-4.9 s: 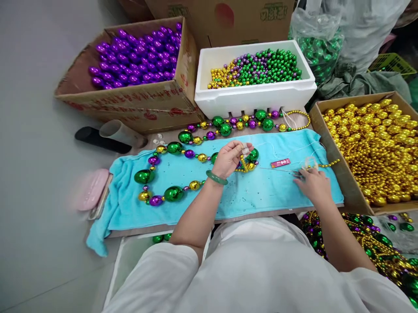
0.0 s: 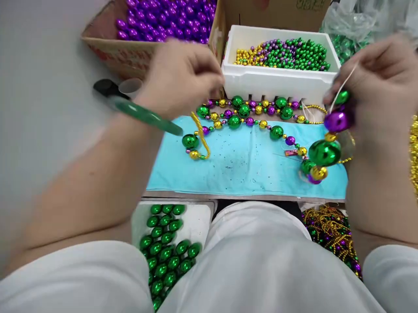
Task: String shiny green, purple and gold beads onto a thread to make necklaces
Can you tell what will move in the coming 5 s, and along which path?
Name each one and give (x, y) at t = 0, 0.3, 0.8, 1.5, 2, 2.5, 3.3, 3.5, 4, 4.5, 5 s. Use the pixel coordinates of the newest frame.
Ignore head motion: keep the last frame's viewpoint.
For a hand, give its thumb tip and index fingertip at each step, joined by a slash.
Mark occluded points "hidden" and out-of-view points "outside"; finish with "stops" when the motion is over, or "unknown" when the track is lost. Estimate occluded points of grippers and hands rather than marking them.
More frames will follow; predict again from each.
green, purple and gold bead necklace: (268, 135) (251, 144) (238, 150) (237, 146) stops
left hand: (229, 93)/(229, 94) (244, 126)/(244, 129) (245, 141)/(244, 143) (239, 149)/(247, 146) (242, 145)/(243, 149) (240, 146)/(239, 150) (241, 145)/(244, 146) (244, 146)/(247, 145) (242, 148)/(242, 152) (246, 144)/(239, 148) (242, 139)/(246, 143)
right hand: (326, 73)/(335, 76) (262, 109)/(270, 113) (245, 141)/(246, 144) (250, 145)/(251, 149) (250, 146)/(249, 150) (241, 148)/(238, 149) (246, 148)/(247, 148) (247, 147)/(249, 148) (247, 148)/(246, 150) (243, 155)/(242, 157) (243, 142)/(239, 139)

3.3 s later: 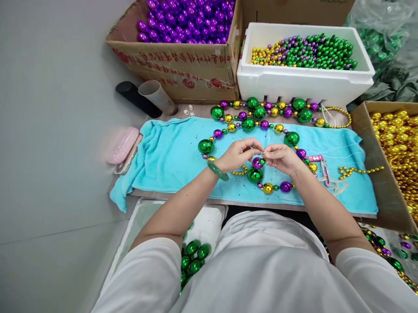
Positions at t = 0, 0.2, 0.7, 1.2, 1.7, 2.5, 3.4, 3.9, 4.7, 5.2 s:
left hand: (259, 152)/(261, 153) (262, 153)/(265, 152) (259, 155)/(259, 159) (264, 151)/(257, 154) (260, 146)/(264, 150) (268, 143)/(268, 145) (256, 145)/(258, 148) (259, 153)/(259, 154) (261, 148)/(260, 151) (262, 149)/(264, 149)
right hand: (265, 156)/(265, 156) (266, 155)/(267, 155) (264, 154)/(263, 157) (261, 162)/(259, 164) (261, 149)/(256, 145) (268, 143)/(263, 141) (278, 150)/(281, 150) (283, 156)/(286, 156) (274, 143)/(279, 141) (275, 141)/(280, 141)

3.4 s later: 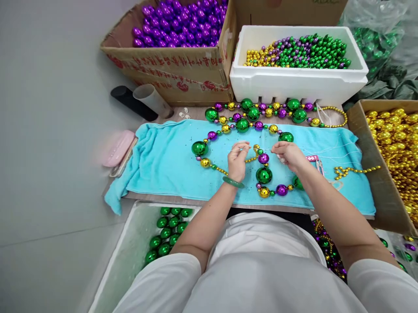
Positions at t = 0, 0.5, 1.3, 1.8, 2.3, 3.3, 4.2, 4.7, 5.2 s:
left hand: (249, 146)/(251, 149) (252, 154)/(252, 155) (255, 149)/(253, 152) (255, 150)/(257, 150) (246, 144)/(247, 146) (263, 160)/(265, 163) (267, 159)/(264, 164) (266, 159)/(263, 161) (258, 160)/(257, 164)
right hand: (271, 151)/(273, 151) (276, 156)/(279, 157) (267, 144)/(272, 142) (267, 142)/(273, 141) (264, 141)/(271, 141) (270, 142)/(276, 142) (267, 145)/(271, 145) (247, 180)/(243, 177) (256, 171)/(254, 173)

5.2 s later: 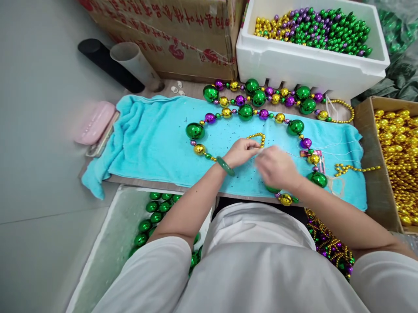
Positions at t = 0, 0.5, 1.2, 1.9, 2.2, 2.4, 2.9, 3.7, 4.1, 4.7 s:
left hand: (262, 151)/(260, 155) (258, 150)/(259, 153) (256, 151)/(256, 156) (248, 152)/(248, 156) (242, 150)/(241, 154) (249, 146)/(247, 149) (264, 143)/(262, 138) (262, 141)/(261, 142) (261, 144)/(260, 142) (258, 142)/(263, 142)
right hand: (259, 162)/(257, 165) (264, 154)/(267, 153) (267, 135)/(273, 137) (263, 134)/(270, 135) (266, 136)/(271, 138) (268, 137)/(271, 141) (266, 136)/(267, 139) (267, 141)/(265, 143) (263, 147)/(261, 149) (260, 145)/(258, 144)

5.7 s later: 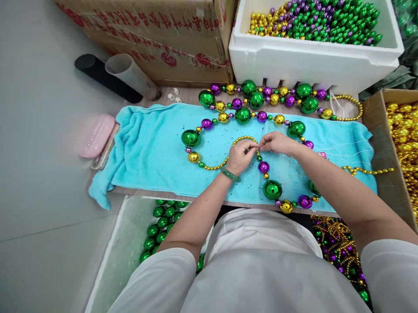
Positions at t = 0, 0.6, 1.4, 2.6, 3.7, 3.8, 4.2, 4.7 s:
left hand: (255, 148)/(260, 149) (250, 150)/(249, 152) (260, 147)/(258, 147) (264, 148)/(263, 149) (259, 146)/(266, 143) (260, 146)/(267, 142) (259, 147)/(268, 141) (258, 147)/(264, 140)
right hand: (261, 150)/(261, 149) (270, 140)/(274, 138) (261, 140)/(267, 138) (263, 145)/(263, 146) (262, 147)/(260, 147) (262, 148)/(259, 147) (261, 151)/(261, 149) (262, 151)/(264, 149)

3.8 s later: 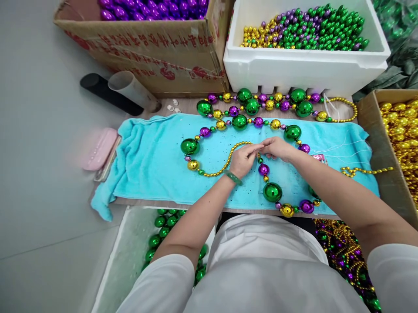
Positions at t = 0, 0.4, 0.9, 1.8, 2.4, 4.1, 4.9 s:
green, purple and gold bead necklace: (250, 161) (250, 161) (250, 161) (249, 160) (249, 160) hidden (267, 160)
small thread snips: (326, 167) (326, 167) (326, 167) (326, 167) (326, 167) (326, 167) (310, 170)
left hand: (258, 151)/(265, 147) (257, 152)/(266, 146) (256, 152)/(262, 145) (254, 145)/(250, 146) (254, 143)/(249, 145) unknown
right hand: (260, 153)/(258, 152) (259, 156)/(259, 154) (261, 156)/(262, 153) (261, 147)/(267, 145) (267, 141)/(272, 138) (334, 152)/(341, 155) (312, 174)/(302, 167)

